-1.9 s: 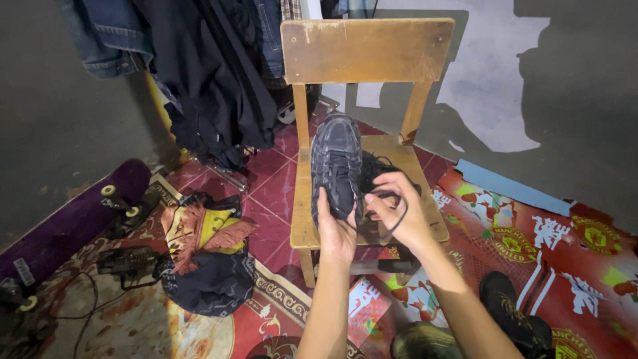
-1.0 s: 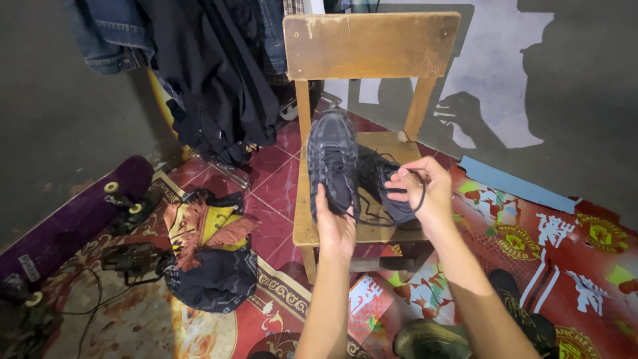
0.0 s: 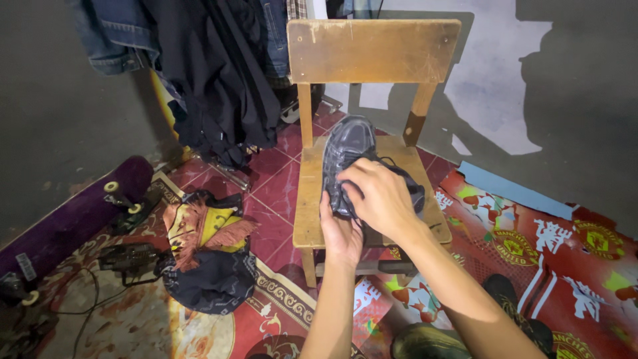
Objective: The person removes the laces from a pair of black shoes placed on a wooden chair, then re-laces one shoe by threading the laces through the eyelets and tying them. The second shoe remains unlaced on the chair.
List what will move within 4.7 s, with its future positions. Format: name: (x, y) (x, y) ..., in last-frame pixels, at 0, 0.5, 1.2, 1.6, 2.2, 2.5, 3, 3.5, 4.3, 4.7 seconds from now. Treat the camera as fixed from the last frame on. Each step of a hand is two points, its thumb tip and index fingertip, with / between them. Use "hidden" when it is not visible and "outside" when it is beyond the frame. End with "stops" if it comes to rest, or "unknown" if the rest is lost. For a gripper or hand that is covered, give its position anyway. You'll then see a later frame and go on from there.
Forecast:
black sneaker: (345, 165) (350, 166) (351, 165) (352, 172) (358, 173) (356, 169) (352, 170) stops
black shoelace: (341, 179) (351, 171) (350, 179) (357, 173) (375, 159) (388, 153) (409, 158) (379, 195) (347, 181) (353, 178)
right hand: (349, 187)/(346, 181) (356, 185)/(355, 180) (354, 188)/(353, 181) (361, 172)/(362, 167) (377, 145)/(388, 149) (414, 123)/(414, 134) (454, 117)/(442, 131) (406, 200)/(407, 211) (354, 206)/(355, 191) (365, 194)/(368, 189)

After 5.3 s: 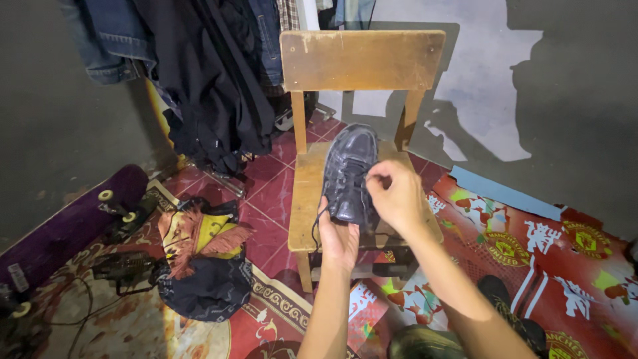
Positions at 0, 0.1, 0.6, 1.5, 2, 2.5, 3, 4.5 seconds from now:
black sneaker: (350, 177) (353, 177) (341, 174) (336, 172) (338, 171) (338, 174) stops
black shoelace: (356, 179) (359, 173) (352, 182) (342, 181) (347, 179) (356, 168) (345, 181) (350, 188)
left hand: (322, 198)/(339, 188) (324, 199)/(340, 188) (313, 199)/(330, 186) (309, 199)/(326, 185) (311, 197)/(328, 184) (311, 200)/(329, 187) stops
right hand: (370, 179)/(372, 174) (369, 170)/(371, 165) (359, 190)/(362, 189) (346, 190)/(358, 195) (353, 187)/(360, 190) (374, 150)/(375, 156) (352, 187)/(357, 193) (381, 216)/(388, 219)

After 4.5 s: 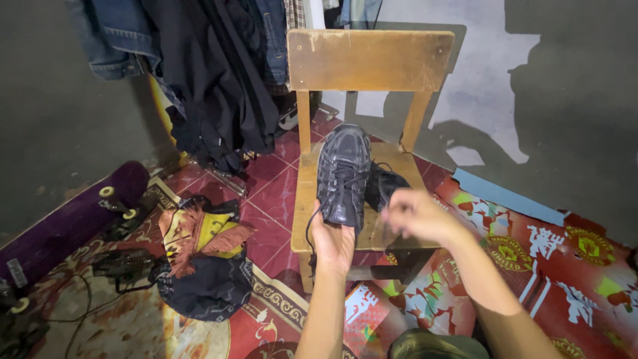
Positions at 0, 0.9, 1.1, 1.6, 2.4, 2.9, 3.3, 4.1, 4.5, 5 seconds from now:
black shoelace: (354, 188) (350, 182) (353, 184) (348, 191) (381, 183) (352, 181) (349, 183) (352, 193) (350, 184) (352, 187)
left hand: (316, 202)/(334, 189) (320, 203)/(339, 191) (319, 203)/(335, 191) (317, 203)/(332, 192) (317, 201)/(336, 189) (317, 202)/(336, 189) (320, 203)/(340, 193) (353, 204)/(356, 202) (351, 209)/(350, 203) (352, 213)/(352, 208)
right hand: (385, 218)/(392, 221) (356, 200)/(356, 193) (366, 193)/(367, 189) (354, 209)/(356, 199) (469, 163)/(454, 180) (416, 246)/(413, 246) (377, 225)/(386, 195) (361, 209)/(363, 203) (354, 201)/(356, 189) (350, 204)/(356, 199)

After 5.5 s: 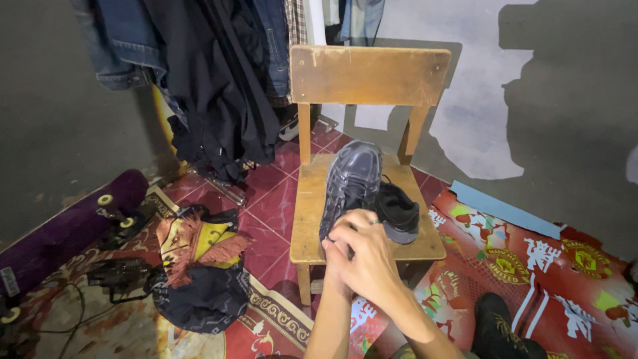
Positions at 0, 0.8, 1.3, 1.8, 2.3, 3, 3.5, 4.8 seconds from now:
black shoelace: (347, 202) (317, 240) (344, 196) (354, 191) (346, 197) (360, 198) (362, 188) (344, 189)
left hand: (346, 221)/(361, 224) (344, 208)/(345, 199) (347, 215)/(349, 206) (343, 213)/(350, 207) (342, 213)/(347, 209) (337, 218)/(349, 210) stops
right hand: (327, 247)/(335, 241) (299, 301)/(299, 290) (348, 204)/(348, 194) (359, 189)/(364, 184) (349, 206)/(354, 199) (358, 198)/(366, 188) (394, 202)/(395, 179) (352, 197)/(345, 187)

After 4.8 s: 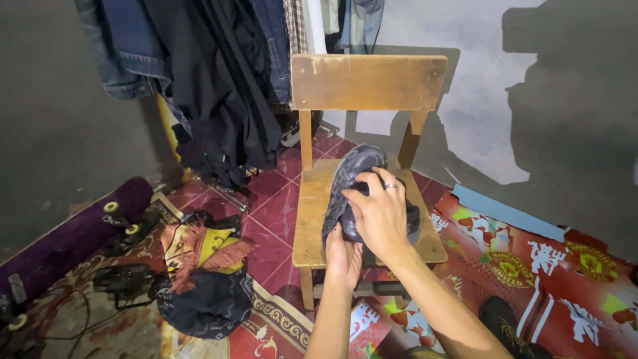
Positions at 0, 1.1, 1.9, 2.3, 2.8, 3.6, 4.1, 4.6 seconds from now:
black shoelace: (345, 194) (342, 216) (359, 192) (349, 199) (358, 198) (356, 198) (360, 199) (366, 200)
right hand: (353, 202)/(346, 193) (346, 244)/(346, 237) (364, 208)/(366, 193) (357, 205)/(361, 203) (366, 204)/(369, 201) (364, 201)/(372, 198) (367, 206)/(378, 205) (373, 202)/(381, 208)

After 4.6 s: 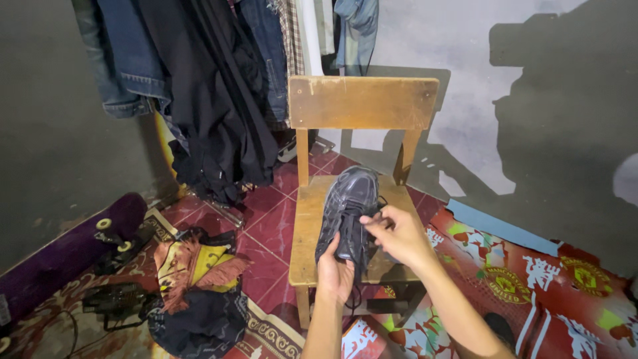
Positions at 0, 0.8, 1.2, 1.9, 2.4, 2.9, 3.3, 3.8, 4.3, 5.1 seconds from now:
black shoelace: (361, 217) (380, 219) (382, 219) (383, 221) (388, 216) (396, 211) (351, 219) (344, 214) (343, 225) (357, 206)
left hand: (337, 233)/(347, 226) (333, 233)/(342, 225) (333, 234)/(342, 225) (332, 235)/(342, 226) (331, 234)/(341, 226) (331, 235)/(340, 226) (334, 237)/(343, 229) (332, 239)/(340, 232) (333, 240)/(343, 234) (322, 231)/(334, 222)
right hand: (367, 219)/(375, 225) (367, 224)/(373, 229) (385, 206)/(386, 209) (377, 210)/(379, 210) (362, 220)/(367, 219) (388, 217)/(389, 221) (376, 256)/(372, 249) (346, 228)/(350, 216) (343, 234)/(348, 233) (390, 216)/(376, 208)

